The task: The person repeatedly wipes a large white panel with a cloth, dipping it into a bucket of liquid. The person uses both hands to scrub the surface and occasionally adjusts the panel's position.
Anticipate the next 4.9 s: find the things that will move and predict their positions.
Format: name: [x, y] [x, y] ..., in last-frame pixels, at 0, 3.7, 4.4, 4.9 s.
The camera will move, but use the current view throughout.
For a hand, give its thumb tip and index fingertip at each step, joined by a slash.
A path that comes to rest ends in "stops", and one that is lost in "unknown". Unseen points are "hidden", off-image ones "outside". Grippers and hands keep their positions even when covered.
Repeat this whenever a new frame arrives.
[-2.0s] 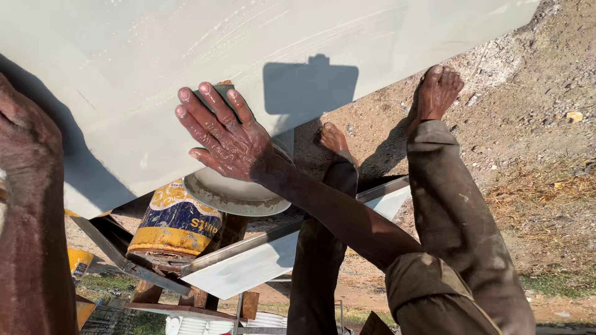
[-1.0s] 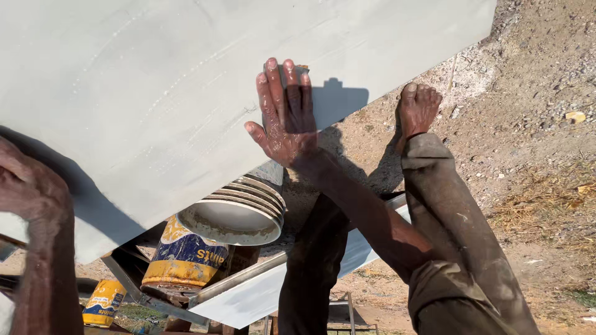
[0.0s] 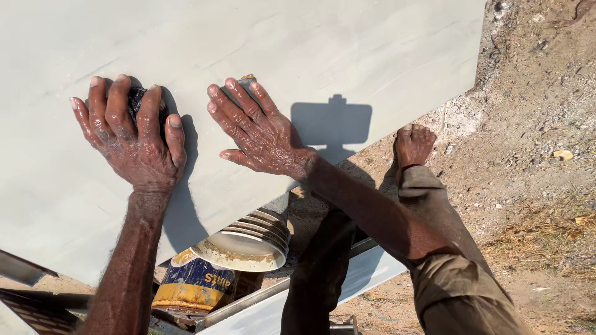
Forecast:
black and white striped cloth: [142, 102] [145, 115] [144, 115] [137, 113]
left hand: [171, 117]/[155, 91] [176, 128]/[156, 104] [179, 128]/[160, 100] [172, 128]/[156, 98]

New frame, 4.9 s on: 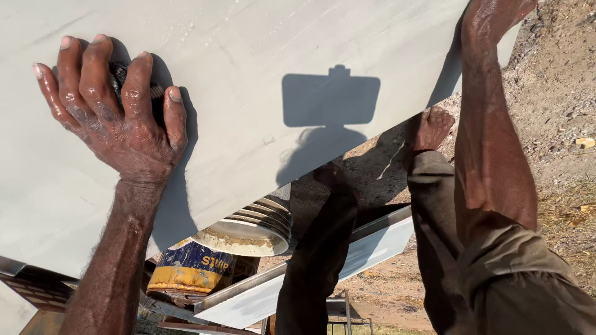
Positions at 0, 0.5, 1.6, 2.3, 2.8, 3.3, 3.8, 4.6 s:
black and white striped cloth: [127, 84] [111, 76] hidden [66, 238] [72, 243] [80, 239] [93, 234] [74, 233]
small gray sandpaper piece: hidden hidden [239, 157] [160, 142] [79, 128] [81, 74] hidden hidden
left hand: [168, 104]/[148, 66] [151, 105]/[132, 65] unknown

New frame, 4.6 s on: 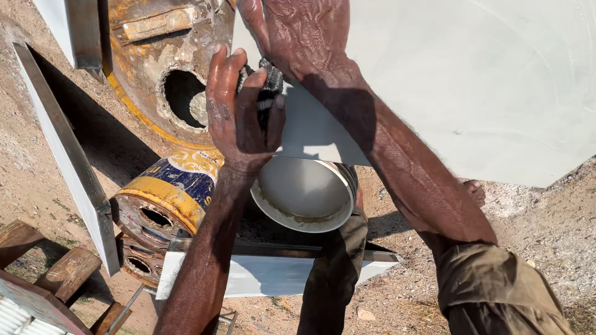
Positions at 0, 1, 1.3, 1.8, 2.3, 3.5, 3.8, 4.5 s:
black and white striped cloth: [264, 86] [325, 239] [381, 244] [395, 241] [412, 239] [340, 246] [347, 247] [366, 245]
small gray sandpaper piece: hidden [433, 91] [383, 92] [372, 110] [360, 129] [371, 138] [506, 183] [525, 178]
left hand: [275, 92]/[258, 69] [324, 238]/[323, 226] [386, 244]/[385, 234] [403, 238]/[399, 229] [419, 239]/[412, 228] [341, 239]/[336, 230] [341, 239]/[337, 227] [363, 239]/[360, 227]
right hand: [304, 30]/outside [405, 110]/[442, 93] [359, 128]/[383, 94] [312, 148]/[303, 115] [337, 147]/[317, 116] [394, 173]/[419, 154] [474, 178]/[508, 169] [516, 170]/[530, 165]

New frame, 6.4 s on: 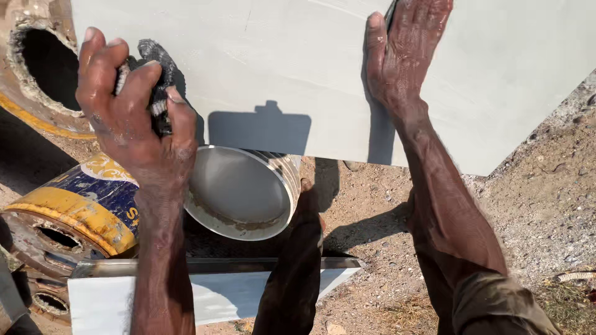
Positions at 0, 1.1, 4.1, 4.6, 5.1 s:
black and white striped cloth: [154, 82] [149, 75] hidden hidden [82, 100]
left hand: [176, 88]/[158, 63] [176, 79]/[148, 51] unknown
right hand: [379, 24]/outside outside [424, 169]/[429, 167] [453, 140]/[461, 132] outside

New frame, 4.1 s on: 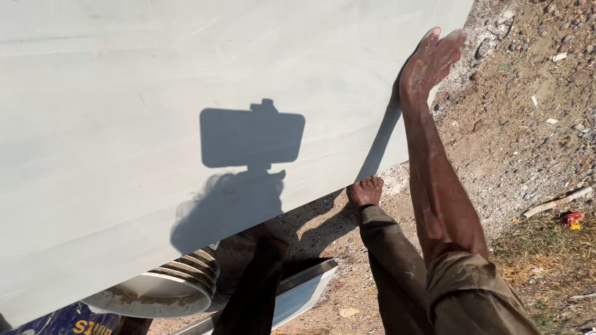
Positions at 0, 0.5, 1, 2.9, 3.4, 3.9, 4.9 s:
small gray sandpaper piece: hidden hidden hidden [354, 149] [174, 161] [57, 211] hidden
right hand: [360, 154]/[366, 148] [373, 120]/[380, 108] [69, 68]/[36, 28] [316, 158]/[337, 131] [168, 221]/[159, 179] [40, 249]/[28, 194] unknown

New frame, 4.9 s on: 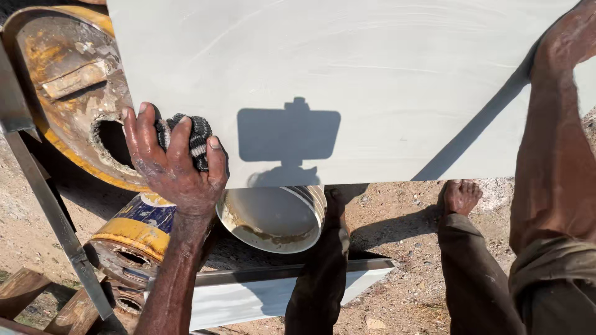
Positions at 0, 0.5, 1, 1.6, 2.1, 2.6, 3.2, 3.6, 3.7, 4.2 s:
black and white striped cloth: [189, 140] [204, 137] [171, 145] [342, 257] [367, 240] [374, 241] [376, 238] [365, 239] [348, 240] [316, 188]
small gray sandpaper piece: hidden hidden hidden hidden [279, 102] [279, 116] [279, 135] [400, 157] [427, 162] hidden
left hand: [209, 139]/[184, 121] [224, 133]/[203, 117] [195, 139]/[157, 131] [346, 258]/[340, 240] [371, 242]/[362, 226] [378, 244]/[367, 226] [380, 242]/[370, 224] [369, 239]/[358, 224] [348, 238]/[343, 222] [302, 168]/[305, 169]

